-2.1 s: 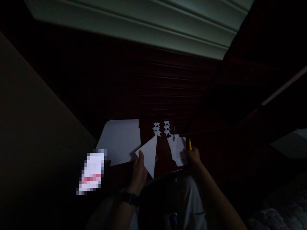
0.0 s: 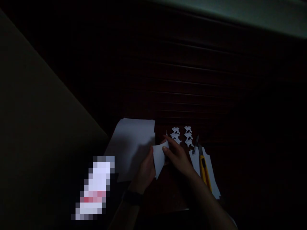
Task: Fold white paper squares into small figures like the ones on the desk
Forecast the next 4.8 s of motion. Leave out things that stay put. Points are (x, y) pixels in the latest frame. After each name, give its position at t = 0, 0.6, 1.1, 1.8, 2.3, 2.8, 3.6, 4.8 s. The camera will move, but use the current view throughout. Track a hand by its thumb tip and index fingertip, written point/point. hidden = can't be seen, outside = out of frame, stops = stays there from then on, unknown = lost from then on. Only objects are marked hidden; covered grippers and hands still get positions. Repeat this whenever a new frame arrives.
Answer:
white paper square: (160, 157) (163, 153) (167, 150) (167, 146) (166, 141) (162, 145) (162, 150) (165, 148)
left hand: (154, 146)/(164, 141) (161, 147)/(164, 142) (157, 145)/(159, 142) (142, 147)/(142, 146) (136, 142)/(136, 140) unknown
right hand: (166, 149)/(165, 136) (169, 147)/(168, 134) (173, 150)/(176, 131) (186, 146)/(181, 146) (185, 138)/(180, 139) (179, 140)/(175, 140) (173, 150)/(170, 151) (183, 141)/(180, 137)

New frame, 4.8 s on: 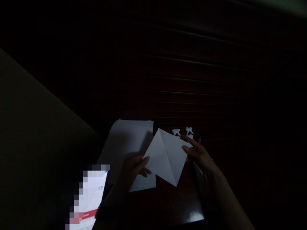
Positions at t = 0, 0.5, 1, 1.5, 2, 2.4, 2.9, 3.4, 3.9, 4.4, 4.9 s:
white paper square: (166, 157) (168, 164) (171, 161) (170, 154) (166, 167) (168, 168) (171, 159) (175, 156) stops
left hand: (151, 159)/(151, 165) (146, 161)/(150, 159) (150, 169)/(152, 167) (156, 173)/(156, 167) (163, 160)/(158, 146) (166, 161)/(164, 155) (164, 156)/(161, 150) (161, 155)/(160, 151) (163, 157)/(159, 156) (160, 156)/(160, 158) (162, 158)/(158, 162)
right hand: (186, 148)/(183, 143) (188, 161)/(183, 154) (191, 162)/(190, 157) (190, 153)/(194, 153) (185, 158)/(188, 158) (183, 150)/(184, 148) (170, 156)/(170, 148) (173, 154)/(175, 145) (172, 155)/(173, 147) (171, 157)/(173, 147) (173, 155)/(176, 147)

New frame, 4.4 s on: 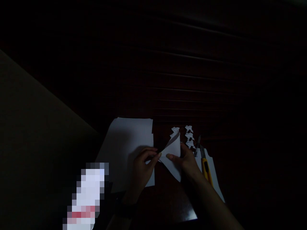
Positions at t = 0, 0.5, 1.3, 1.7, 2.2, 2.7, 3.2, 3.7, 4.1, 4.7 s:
white paper square: (173, 155) (173, 154) (175, 154) (173, 157) (172, 170) (167, 175) (165, 169) (165, 169) (166, 170) (167, 172)
left hand: (159, 154)/(158, 157) (160, 156)/(157, 160) (160, 155)/(162, 153) (162, 156)/(160, 150) (164, 162)/(164, 156) (164, 163)/(163, 158) (160, 157)/(162, 155) (161, 160)/(164, 159) (161, 162)/(164, 160) (162, 172)/(167, 161)
right hand: (170, 155)/(172, 145) (171, 153)/(175, 145) (174, 152)/(177, 143) (173, 153)/(178, 139) (174, 152)/(172, 150) (171, 159)/(168, 159) (173, 154)/(169, 155) (174, 153)/(171, 154) (174, 153)/(172, 154) (175, 152)/(174, 155)

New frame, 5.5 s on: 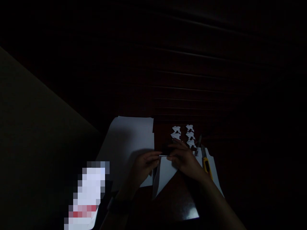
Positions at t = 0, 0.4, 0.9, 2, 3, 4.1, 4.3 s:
white paper square: (165, 171) (165, 171) (162, 173) (172, 157) stops
left hand: (160, 161)/(161, 153) (161, 159)/(163, 154) (163, 158)/(163, 153) (161, 154)/(158, 149) stops
right hand: (171, 158)/(169, 158) (171, 157)/(168, 159) (169, 157)/(167, 158) (170, 150)/(172, 144) (168, 152)/(171, 145) stops

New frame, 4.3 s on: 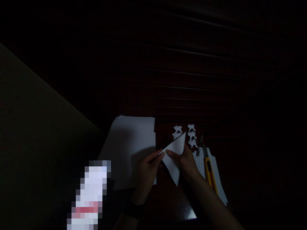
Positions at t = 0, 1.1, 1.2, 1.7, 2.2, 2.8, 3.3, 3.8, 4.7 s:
white paper square: (175, 155) (175, 155) (175, 155) (169, 164) (169, 168) (172, 173) (172, 174) (173, 174) (173, 177)
left hand: (163, 154)/(162, 150) (164, 156)/(162, 152) (164, 156)/(162, 152) (161, 154)/(163, 145) (162, 155)/(163, 147) (167, 158)/(168, 150) (168, 159)/(170, 152) stops
right hand: (170, 151)/(173, 143) (176, 147)/(179, 140) (176, 147)/(179, 140) (168, 155)/(170, 146) (164, 158)/(167, 147) (173, 149)/(172, 150) (175, 147)/(175, 148) stops

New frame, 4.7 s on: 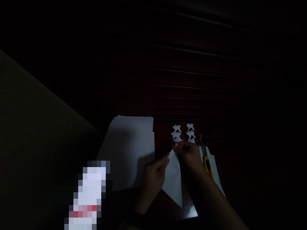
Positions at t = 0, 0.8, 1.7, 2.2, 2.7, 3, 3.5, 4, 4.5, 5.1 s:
white paper square: (173, 177) (173, 178) (170, 173) (169, 175) (172, 179) (175, 178) (173, 186) (170, 194) (166, 198) (167, 198)
left hand: (169, 160)/(171, 152) (169, 161)/(171, 154) (163, 156)/(163, 149) (162, 155)/(163, 149) (168, 160)/(169, 152) (168, 159)/(169, 150) (170, 162)/(172, 155) (170, 164)/(172, 164) (172, 168)/(173, 172) (172, 170)/(173, 174)
right hand: (175, 146)/(175, 147) (176, 146)/(176, 146) (172, 152)/(171, 157) (171, 154)/(172, 160) (172, 150)/(171, 153) (172, 148)/(170, 151) (173, 151)/(172, 152) (170, 157)/(170, 158) (173, 163)/(171, 162) (172, 163)/(173, 163)

